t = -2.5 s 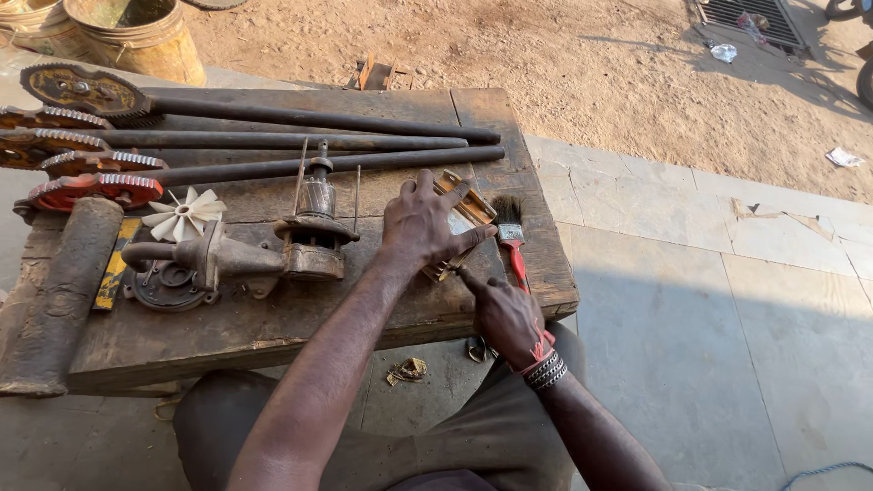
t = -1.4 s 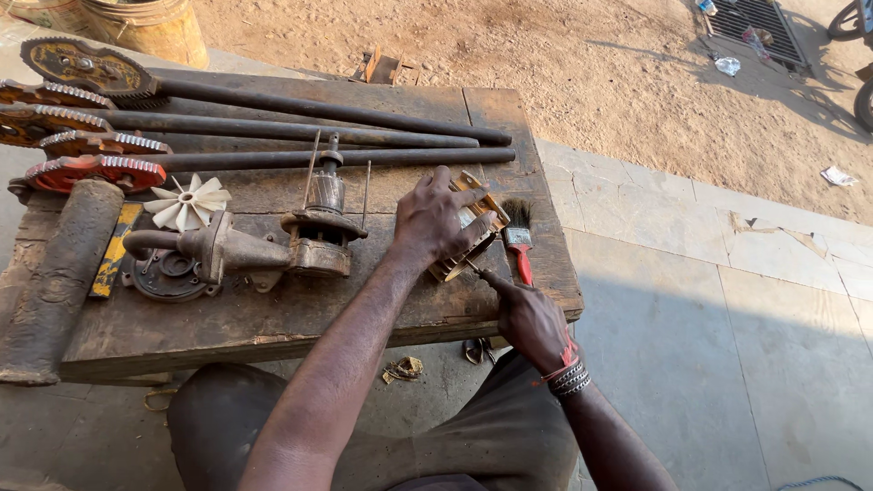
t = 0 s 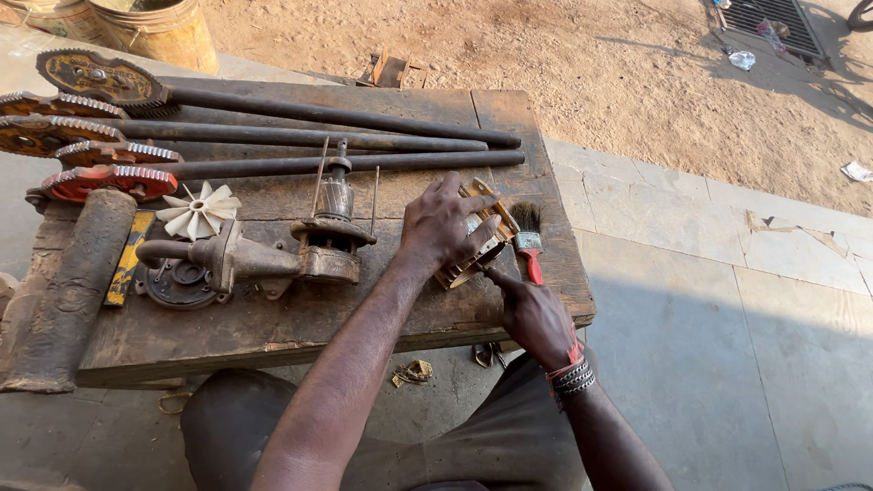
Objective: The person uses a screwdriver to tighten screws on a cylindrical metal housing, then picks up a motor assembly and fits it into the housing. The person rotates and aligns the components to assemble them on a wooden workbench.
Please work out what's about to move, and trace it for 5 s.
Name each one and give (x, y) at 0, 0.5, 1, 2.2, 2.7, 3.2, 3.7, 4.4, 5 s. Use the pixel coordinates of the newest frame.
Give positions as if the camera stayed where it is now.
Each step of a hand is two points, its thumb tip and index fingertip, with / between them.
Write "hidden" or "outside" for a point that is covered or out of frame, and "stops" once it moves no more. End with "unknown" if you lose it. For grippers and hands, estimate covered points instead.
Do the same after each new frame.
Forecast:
red-handled screwdriver: (518, 297) (503, 312) (525, 299) (537, 302) (537, 301) (530, 297) (494, 329) (500, 322) (490, 325)
right hand: (503, 299)/(486, 274) (505, 305)/(483, 268) (518, 300)/(494, 267) (527, 305)/(504, 270) (526, 303)/(506, 270) (516, 297)/(501, 265) (492, 305)/(474, 275) (501, 307)/(481, 276) (498, 309)/(477, 285)

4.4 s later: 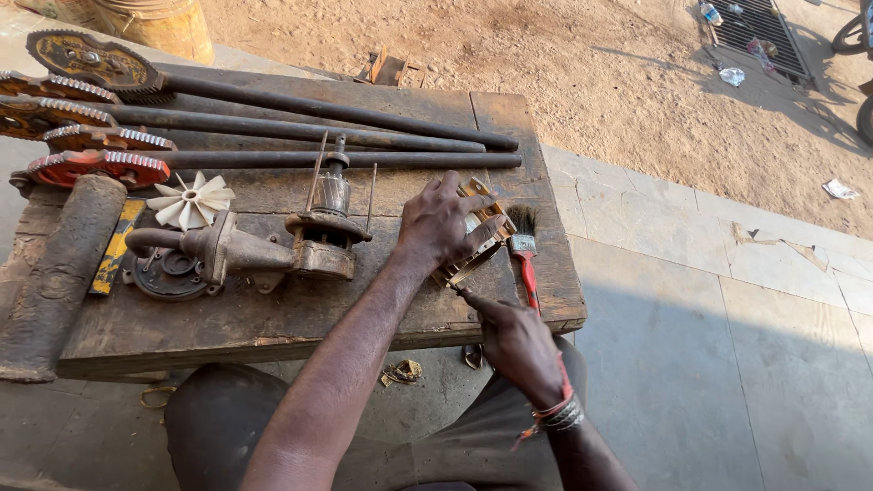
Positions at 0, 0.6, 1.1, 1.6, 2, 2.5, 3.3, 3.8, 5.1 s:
red-handled screwdriver: (496, 319) (486, 322) (498, 311) (494, 323) (499, 317) (494, 322) (545, 291) (534, 289) (519, 284)
right hand: (498, 305)/(479, 274) (495, 307)/(475, 282) (485, 318)/(467, 288) (490, 322)/(474, 285) (504, 317)/(488, 281) (498, 322)/(485, 288) (523, 285)/(510, 255) (521, 296)/(501, 262) (505, 297)/(494, 262)

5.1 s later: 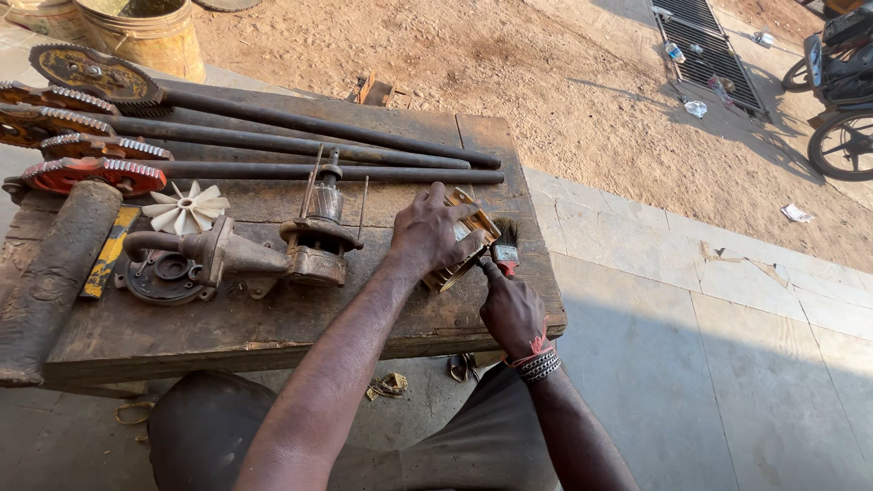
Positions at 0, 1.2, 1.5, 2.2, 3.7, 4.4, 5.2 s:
finned cylindrical metal housing: (456, 239) (442, 241) (437, 248) (429, 241) (438, 232) (423, 232) (422, 232)
red-handled screwdriver: (505, 289) (479, 328) (476, 333) (499, 307) (490, 316) (505, 305) (491, 304)
left hand: (484, 239)/(472, 207) (464, 288)/(436, 219) (438, 293)/(433, 224) (506, 241)/(465, 225) (504, 232)/(464, 221) (486, 200)/(446, 213) (488, 198)/(450, 203)
right hand: (492, 302)/(481, 269) (469, 328)/(461, 285) (466, 332)/(459, 296) (492, 316)/(472, 278) (484, 319)/(465, 279) (495, 306)/(484, 278) (483, 305)/(470, 278)

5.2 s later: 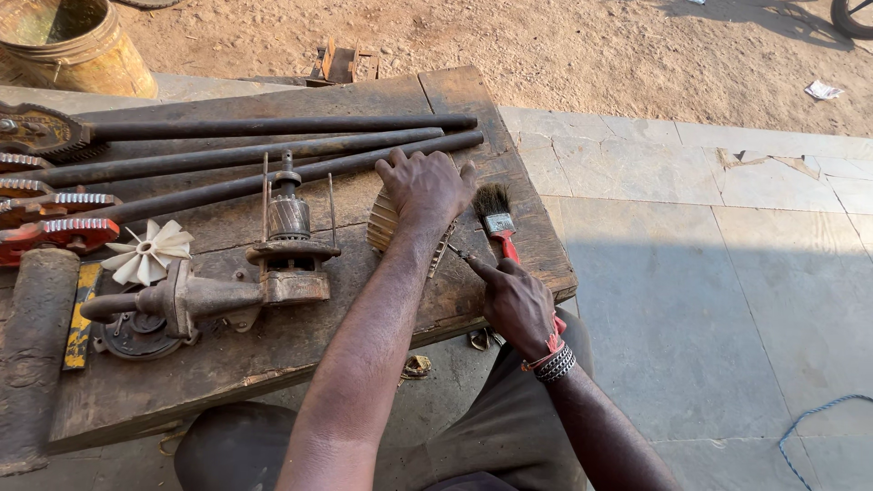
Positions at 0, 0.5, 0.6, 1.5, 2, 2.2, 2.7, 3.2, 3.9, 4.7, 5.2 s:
red-handled screwdriver: (501, 282) (499, 282) (499, 283) (494, 287) (486, 289) (486, 285) (496, 257) (496, 251) (495, 271) (464, 291) (464, 288)
left hand: (473, 168)/(435, 182) (473, 167)/(433, 180) (476, 172)/(435, 182) (475, 171)/(436, 179) (462, 160)/(428, 182) (455, 153)/(426, 180) (458, 153)/(428, 179) (459, 156)/(429, 179) (469, 167)/(434, 178) (469, 171)/(431, 179) (468, 175)/(436, 178)
right hand: (492, 286)/(473, 259) (491, 284)/(470, 258) (492, 287)/(470, 257) (489, 283)/(461, 264) (486, 288)/(453, 263) (480, 285)/(449, 273) (486, 257)/(473, 230) (491, 254)/(476, 226) (488, 262)/(468, 239) (471, 267)/(441, 243) (456, 296)/(426, 256)

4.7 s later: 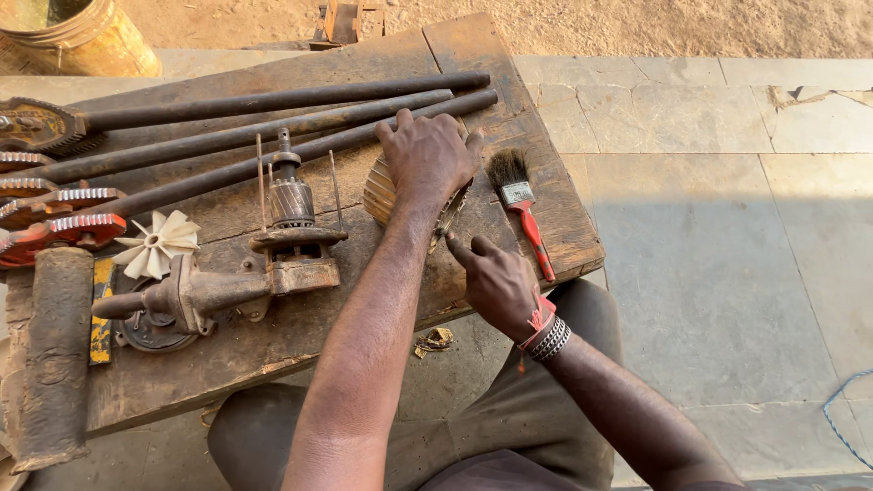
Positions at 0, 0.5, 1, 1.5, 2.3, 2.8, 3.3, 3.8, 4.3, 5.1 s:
red-handled screwdriver: (483, 267) (482, 264) (562, 270) (527, 299) (507, 292) (504, 257) (513, 259) (515, 257) (517, 254) (514, 243)
left hand: (482, 137)/(442, 148) (482, 142)/(447, 147) (474, 135)/(452, 142) (472, 142)/(442, 136) (473, 133)/(439, 136) (474, 135)/(440, 138) (475, 133)/(440, 137) (475, 135)/(442, 139) (472, 134)/(440, 140) (435, 246)/(408, 160)
right hand: (489, 242)/(456, 218) (475, 273)/(441, 233) (578, 296)/(580, 245) (523, 286)/(490, 292) (486, 283)/(478, 266) (484, 266)/(477, 245) (491, 267)/(480, 247) (493, 271)/(487, 253) (492, 263)/(486, 248) (485, 252)/(480, 239)

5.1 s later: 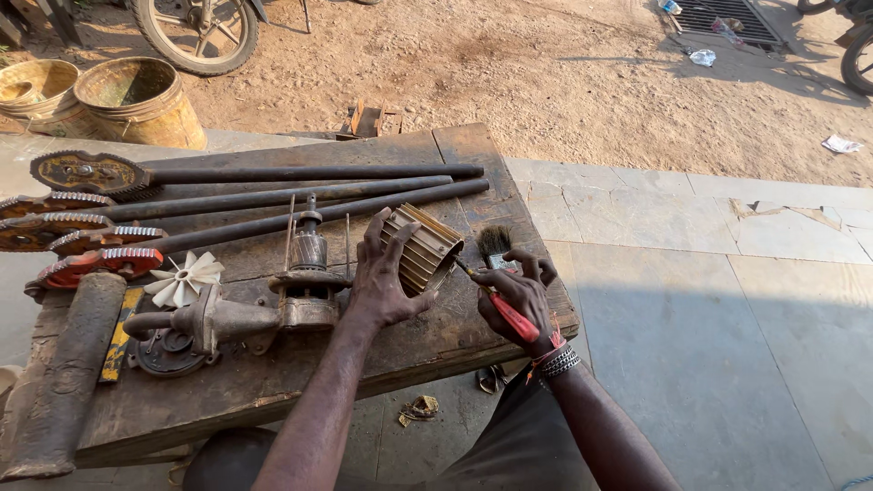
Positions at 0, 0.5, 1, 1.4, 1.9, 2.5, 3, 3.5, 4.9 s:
red-handled screwdriver: (496, 300) (496, 300) (501, 305) (477, 336) (503, 310) (515, 222) (456, 214) stops
red-handled paintbrush: (502, 262) (502, 262) (502, 262) (502, 262) (502, 262) (502, 262) (502, 262) (516, 287) (504, 251)
left hand: (428, 297)/(412, 222) (431, 302)/(410, 226) (425, 300)/(409, 224) (423, 300)/(409, 226) (424, 298)/(408, 225) (427, 299)/(407, 224) (425, 300)/(406, 226) (429, 303)/(406, 226) (418, 218)/(403, 222)
right hand: (471, 306)/(468, 295) (469, 301)/(463, 294) (477, 308)/(471, 296) (478, 313)/(471, 303) (489, 301)/(481, 294) (488, 225)/(502, 249) (475, 238)/(486, 223) (530, 296)/(506, 286) (495, 245)/(492, 253)

